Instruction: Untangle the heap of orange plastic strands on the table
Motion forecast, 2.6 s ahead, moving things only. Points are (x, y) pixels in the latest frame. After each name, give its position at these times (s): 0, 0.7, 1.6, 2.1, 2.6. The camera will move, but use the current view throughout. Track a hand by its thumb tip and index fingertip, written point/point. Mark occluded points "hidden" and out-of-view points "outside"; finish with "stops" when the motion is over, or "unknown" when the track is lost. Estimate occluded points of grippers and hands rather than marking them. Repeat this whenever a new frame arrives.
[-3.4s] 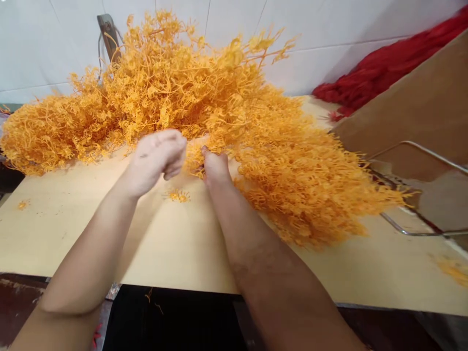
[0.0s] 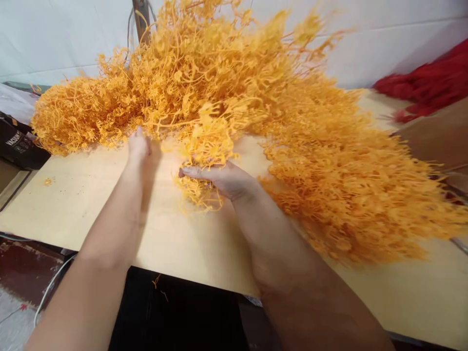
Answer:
tangled bunch of orange plastic strands: (230, 102) (241, 105) (241, 104) (239, 105) (242, 101)
left hand: (142, 114)/(144, 135) (197, 155)/(194, 148) (202, 142)/(197, 140) (199, 144)/(191, 151) (162, 137)/(162, 141)
right hand: (183, 167)/(184, 163) (206, 143)/(204, 137) (206, 143)/(202, 138) (194, 146)/(195, 137) (196, 151)/(199, 147)

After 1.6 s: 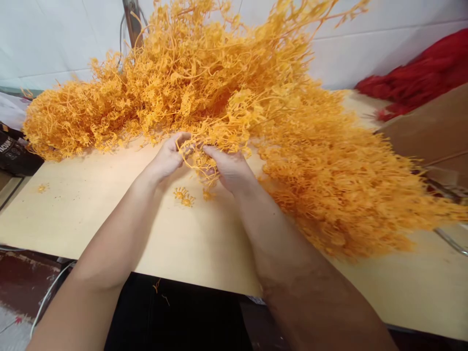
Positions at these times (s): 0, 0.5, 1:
left hand: (198, 145)/(192, 143) (195, 147)/(187, 154) (158, 140)/(157, 144)
right hand: (201, 146)/(198, 141) (190, 149)/(190, 140) (192, 154)/(195, 150)

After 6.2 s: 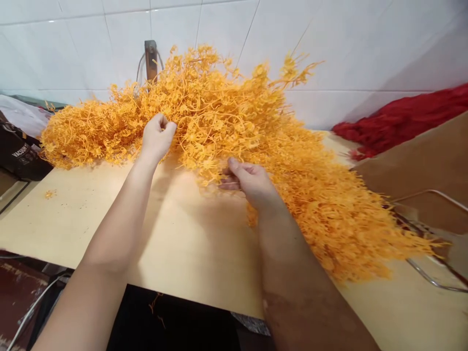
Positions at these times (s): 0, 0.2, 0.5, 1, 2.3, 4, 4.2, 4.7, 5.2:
tangled bunch of orange plastic strands: (230, 125) (233, 118) (237, 134) (240, 133) (231, 139) (229, 141) (225, 134) (234, 135) (234, 136)
left hand: (173, 125)/(170, 131) (179, 132)/(176, 136) (198, 144)/(195, 145) (234, 158)/(222, 152) (222, 163)/(213, 161) (150, 121)/(148, 128) (167, 124)/(164, 125) (204, 161)/(213, 164) (220, 162)/(217, 163)
right hand: (223, 159)/(224, 174) (253, 153)/(256, 170) (215, 160)/(216, 166) (217, 155)/(225, 170) (219, 163)/(222, 172) (216, 163)/(216, 176) (215, 165)/(216, 162) (224, 155)/(222, 161) (217, 160)/(221, 170)

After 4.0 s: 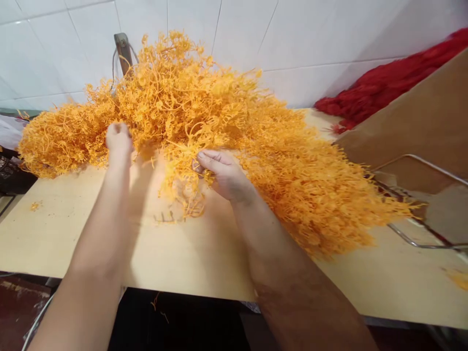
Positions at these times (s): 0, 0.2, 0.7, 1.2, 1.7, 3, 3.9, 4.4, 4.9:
tangled bunch of orange plastic strands: (205, 132) (202, 125) (211, 124) (212, 126) (210, 123) (218, 119) (219, 115) (214, 119) (215, 116)
left hand: (128, 121)/(127, 128) (144, 121)/(141, 123) (187, 155)/(195, 156) (202, 153)/(200, 154) (193, 150)/(186, 154) (191, 161)/(182, 161) (186, 146)/(181, 154) (186, 153)/(178, 156) (193, 154)/(185, 160)
right hand: (195, 155)/(199, 168) (195, 157)/(198, 154) (203, 147)/(204, 152) (199, 152)/(204, 161) (202, 143)/(196, 157) (210, 145)/(214, 153) (214, 138)/(211, 151) (192, 156)/(196, 152) (180, 166)/(188, 162)

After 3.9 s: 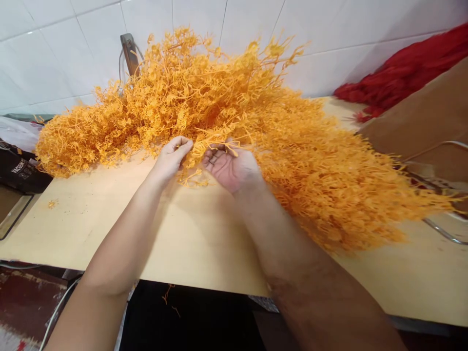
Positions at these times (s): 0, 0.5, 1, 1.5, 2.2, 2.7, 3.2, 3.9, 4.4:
tangled bunch of orange plastic strands: (228, 109) (222, 114) (224, 110) (221, 111) (213, 115) (211, 115) (214, 114) (218, 112) (222, 111)
left hand: (193, 142)/(189, 150) (194, 149)/(186, 153) (201, 150)/(193, 156) (202, 153)/(195, 158) (140, 137)/(141, 150) (369, 127)/(339, 115) (244, 145)/(233, 142) (200, 158)/(185, 170) (202, 166)/(189, 173)
right hand: (223, 133)/(220, 147) (200, 152)/(204, 148) (188, 163)/(196, 159) (184, 166)/(194, 159) (193, 153)/(206, 167) (193, 152)/(196, 160) unknown

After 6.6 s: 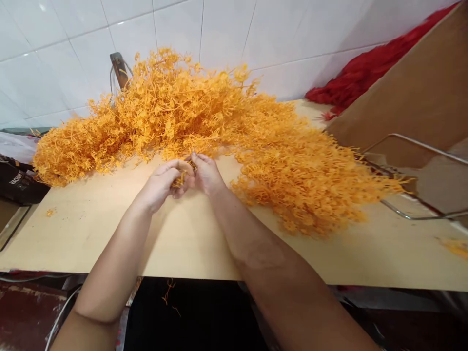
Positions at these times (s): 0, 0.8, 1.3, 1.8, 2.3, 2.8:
tangled bunch of orange plastic strands: (205, 119) (209, 117) (219, 117) (212, 119) (213, 119) (209, 122)
left hand: (185, 178)/(192, 178) (187, 167)/(187, 171) (202, 190)/(204, 195) (169, 167)/(176, 164) (187, 160)/(183, 168) (187, 166)/(188, 171)
right hand: (193, 147)/(192, 158) (191, 145)/(184, 153) (210, 151)/(213, 151) (208, 152)/(220, 159) (206, 138)/(215, 159) (185, 155)/(189, 156)

